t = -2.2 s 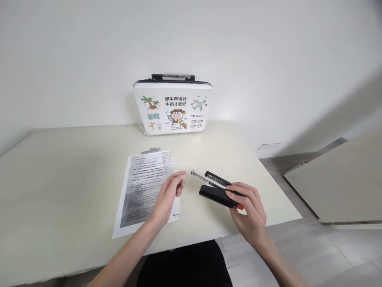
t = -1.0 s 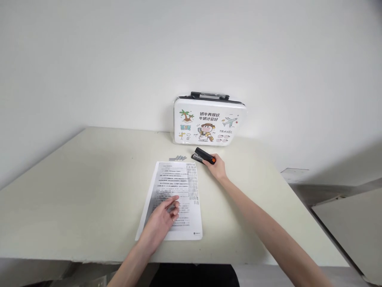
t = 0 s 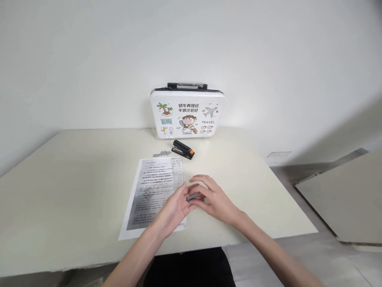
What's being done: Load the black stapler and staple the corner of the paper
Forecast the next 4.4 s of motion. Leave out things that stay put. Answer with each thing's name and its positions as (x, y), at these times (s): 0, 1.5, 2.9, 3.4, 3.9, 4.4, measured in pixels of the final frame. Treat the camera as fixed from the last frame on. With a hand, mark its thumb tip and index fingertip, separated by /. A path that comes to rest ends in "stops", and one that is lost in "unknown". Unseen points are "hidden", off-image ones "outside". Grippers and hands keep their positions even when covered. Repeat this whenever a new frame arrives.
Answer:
black stapler with orange button: (183, 149) (183, 149) (181, 152) (188, 156) (208, 184) (210, 189)
strip of staples: (193, 196) (249, 162) (249, 166) stops
left hand: (189, 183)/(199, 186) (133, 180)/(135, 178) (131, 182)/(135, 183) (130, 183)/(134, 183) (139, 182)/(138, 180) (142, 184)/(140, 179)
right hand: (193, 200)/(189, 197) (247, 163)/(251, 163) (184, 157)/(188, 153) (191, 160)/(196, 159) (215, 191)/(217, 187) (216, 195)/(215, 187)

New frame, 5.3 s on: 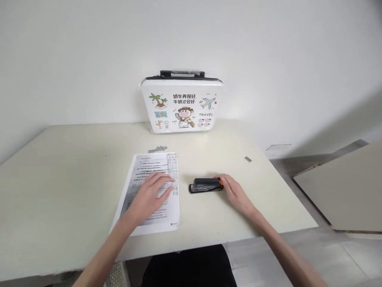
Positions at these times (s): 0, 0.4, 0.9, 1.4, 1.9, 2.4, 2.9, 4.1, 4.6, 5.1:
black stapler with orange button: (206, 185) (208, 185) (206, 185) (205, 185) (207, 185) (208, 185) (208, 185) (207, 193) stops
printed paper sheets: (148, 192) (148, 192) (148, 192) (148, 192) (148, 192) (148, 192) (148, 192) (149, 192) (150, 211) (166, 206)
strip of staples: hidden hidden hidden (149, 150) (181, 180) (185, 188) (186, 189) hidden hidden hidden
left hand: (172, 187)/(175, 183) (193, 190)/(192, 187) (153, 154)/(155, 151) (151, 148)/(151, 149) (181, 182)/(186, 175) (187, 189)/(187, 188) (185, 192)/(185, 189) (170, 225)/(172, 201) (153, 246)/(177, 228) (194, 256)/(193, 219)
right hand: (222, 179)/(214, 180) (214, 189)/(213, 181) (214, 188)/(213, 179) (214, 188)/(213, 180) (214, 188)/(213, 180) (214, 188)/(214, 180) (214, 188)/(214, 180) (213, 196)/(213, 188) (213, 199)/(214, 191) (217, 195)/(213, 188)

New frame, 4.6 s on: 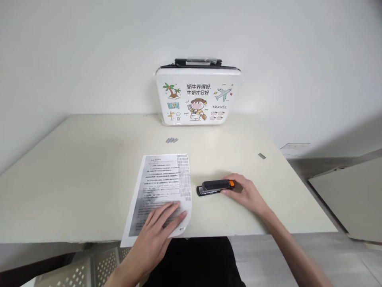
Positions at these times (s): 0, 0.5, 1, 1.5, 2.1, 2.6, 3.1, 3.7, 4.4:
black stapler with orange button: (215, 187) (217, 187) (208, 191) (206, 190) (205, 191) (213, 188) (206, 189) (237, 194) (245, 191)
printed paper sheets: (160, 197) (175, 194) (178, 192) (177, 191) (177, 190) (176, 190) (176, 191) (176, 194) (194, 191)
left hand: (163, 229)/(186, 215) (201, 242)/(202, 208) (209, 201)/(206, 175) (210, 199)/(206, 175) (210, 199)/(205, 175) (207, 198)/(203, 176) (207, 199)/(203, 175) (193, 202)/(195, 180) (182, 218)/(186, 192)
right hand: (223, 191)/(223, 183) (227, 188)/(223, 181) (201, 175)/(196, 170) (201, 176)/(196, 172) (202, 177)/(197, 172) (200, 181)/(193, 170) (204, 183)/(196, 180) (240, 200)/(242, 192) (248, 198)/(249, 191)

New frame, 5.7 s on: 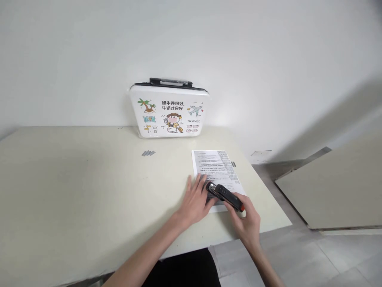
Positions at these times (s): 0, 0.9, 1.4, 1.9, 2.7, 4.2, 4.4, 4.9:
black stapler with orange button: (226, 196) (165, 178) (165, 177) (166, 178) (164, 178) (170, 171) (170, 171) (179, 162)
strip of staples: hidden hidden (144, 180) (144, 178) hidden hidden hidden (143, 171)
left hand: (217, 199)/(214, 182) (140, 167)/(144, 168) (130, 165)/(135, 164) (134, 163)/(139, 165) (139, 170)/(150, 166) (152, 174)/(157, 166) (153, 173)/(158, 167) (142, 170)/(144, 166)
right hand: (227, 203)/(230, 196) (166, 181)/(166, 173) (178, 169)/(172, 173) (169, 181)/(169, 175) (168, 183)/(163, 187) (179, 177)/(170, 177) (180, 177)/(170, 175) (180, 167)/(184, 163)

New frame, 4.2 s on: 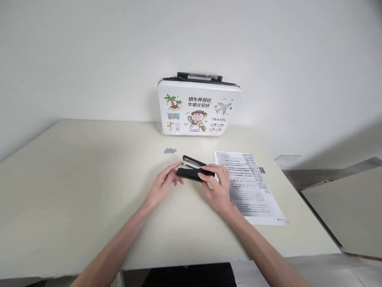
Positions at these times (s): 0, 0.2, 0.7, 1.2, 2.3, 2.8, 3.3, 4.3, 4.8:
black stapler with orange button: (195, 169) (195, 169) (204, 160) (191, 162) (156, 156) stops
printed paper sheets: (246, 186) (246, 186) (246, 186) (246, 186) (246, 186) (246, 186) (246, 186) (243, 190) (219, 210)
strip of staples: hidden hidden (167, 166) (162, 162) (176, 173) (271, 173) (274, 181) stops
left hand: (179, 171)/(182, 163) (179, 171)/(183, 164) (166, 166)/(169, 162) (158, 163)/(164, 162) (169, 168)/(175, 181) (162, 164)/(162, 163) (163, 170)/(163, 166) (161, 199)/(165, 191) (159, 200)/(163, 194)
right hand: (206, 177)/(198, 177) (207, 177)/(198, 175) (207, 166)/(211, 162) (191, 165)/(196, 161) (176, 176)/(175, 175) (272, 174)/(272, 175) (280, 188)/(280, 183) (267, 215)/(265, 199) (238, 239)/(238, 210)

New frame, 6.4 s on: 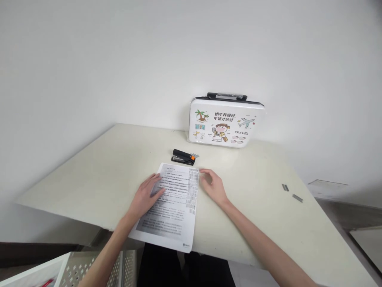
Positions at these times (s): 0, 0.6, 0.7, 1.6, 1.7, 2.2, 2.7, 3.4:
black stapler with orange button: (183, 157) (184, 157) (184, 157) (228, 181) (236, 188) (245, 207) stops
left hand: (164, 189)/(163, 179) (162, 186)/(161, 176) (163, 188)/(162, 177) (165, 190)/(164, 179) (165, 189)/(164, 178) (186, 192)/(189, 184) (236, 209)/(235, 203) (196, 162)/(196, 161)
right hand: (202, 177)/(200, 172) (190, 163)/(192, 156) (191, 163)/(192, 157) (238, 190)/(239, 183) (248, 200)/(249, 192) (265, 213)/(257, 204) (268, 207)/(254, 203) (265, 207)/(254, 203)

